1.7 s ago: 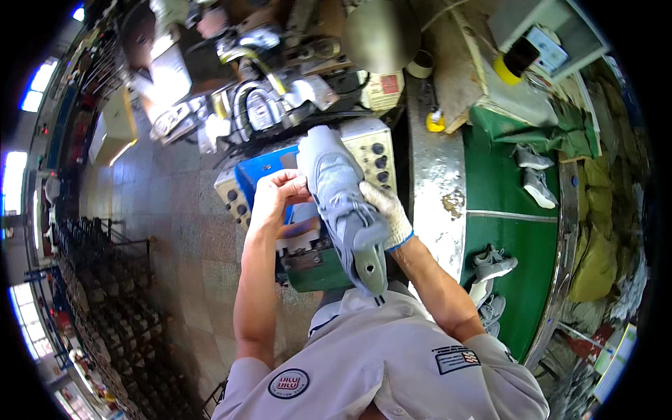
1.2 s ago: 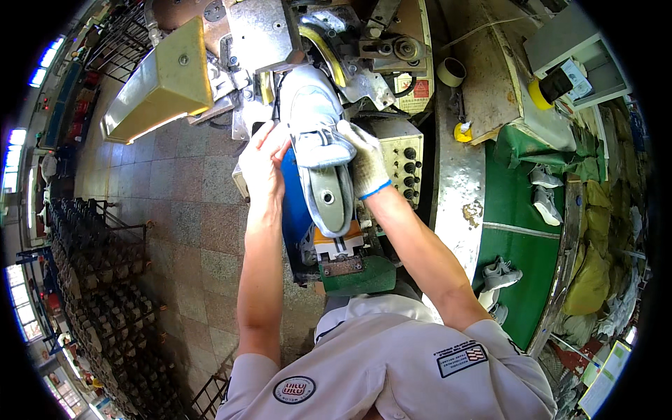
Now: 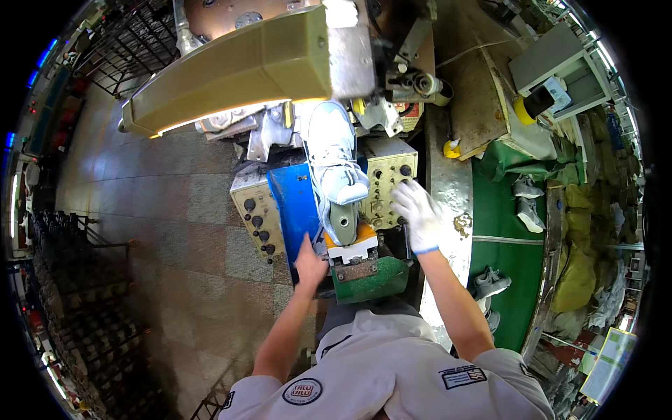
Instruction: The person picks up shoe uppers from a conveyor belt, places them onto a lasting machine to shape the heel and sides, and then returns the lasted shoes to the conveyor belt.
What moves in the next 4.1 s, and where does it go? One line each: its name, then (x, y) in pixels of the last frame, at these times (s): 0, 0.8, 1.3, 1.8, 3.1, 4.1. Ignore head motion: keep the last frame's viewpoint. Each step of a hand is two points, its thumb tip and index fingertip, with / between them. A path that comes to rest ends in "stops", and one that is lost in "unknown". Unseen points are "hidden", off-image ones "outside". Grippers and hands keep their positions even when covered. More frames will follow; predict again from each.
grey sneaker upper on a last: hidden (300, 277) (484, 271) (498, 290) hidden hidden
grey sneaker upper on a last: hidden hidden hidden hidden (511, 312) (513, 236)
left hand: (326, 245)/(306, 229) (283, 307)/(288, 287) (464, 203)/(460, 213) (515, 258)/(506, 266) (476, 242)/(469, 245) (454, 220)/(449, 219)
right hand: (421, 193)/(409, 181) (430, 234)/(399, 220) (504, 259)/(489, 244) (507, 286)/(494, 268) (511, 292)/(509, 302) (505, 249)/(496, 234)

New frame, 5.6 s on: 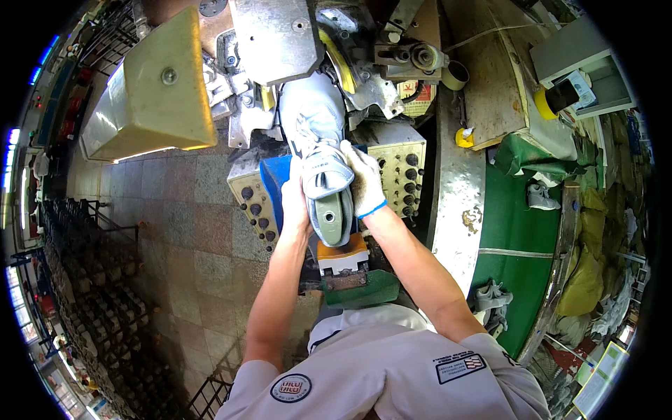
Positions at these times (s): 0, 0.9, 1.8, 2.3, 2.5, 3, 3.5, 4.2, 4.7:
grey sneaker upper on a last: hidden hidden (257, 292) (522, 366) (544, 319) (547, 309) (549, 340) (556, 328) (523, 331)
grey sneaker upper on a last: (319, 157) (325, 160) (321, 174) (321, 174) (312, 178) (387, 228) (501, 279) stops
left hand: (298, 165)/(315, 161) (291, 174)/(305, 174) (300, 266)/(262, 254) (316, 231)/(263, 213) (329, 172)/(307, 154) (392, 238)/(388, 213) (520, 281)/(517, 265) (522, 263)/(515, 261) (481, 238)/(474, 234)
right hand: (347, 145)/(333, 147) (370, 142)/(358, 147) (385, 254)/(386, 222) (456, 253)/(443, 213) (490, 258)/(473, 233) (512, 284)/(502, 269) (517, 323)/(516, 306) (512, 298)/(517, 275) (478, 287)/(496, 255)

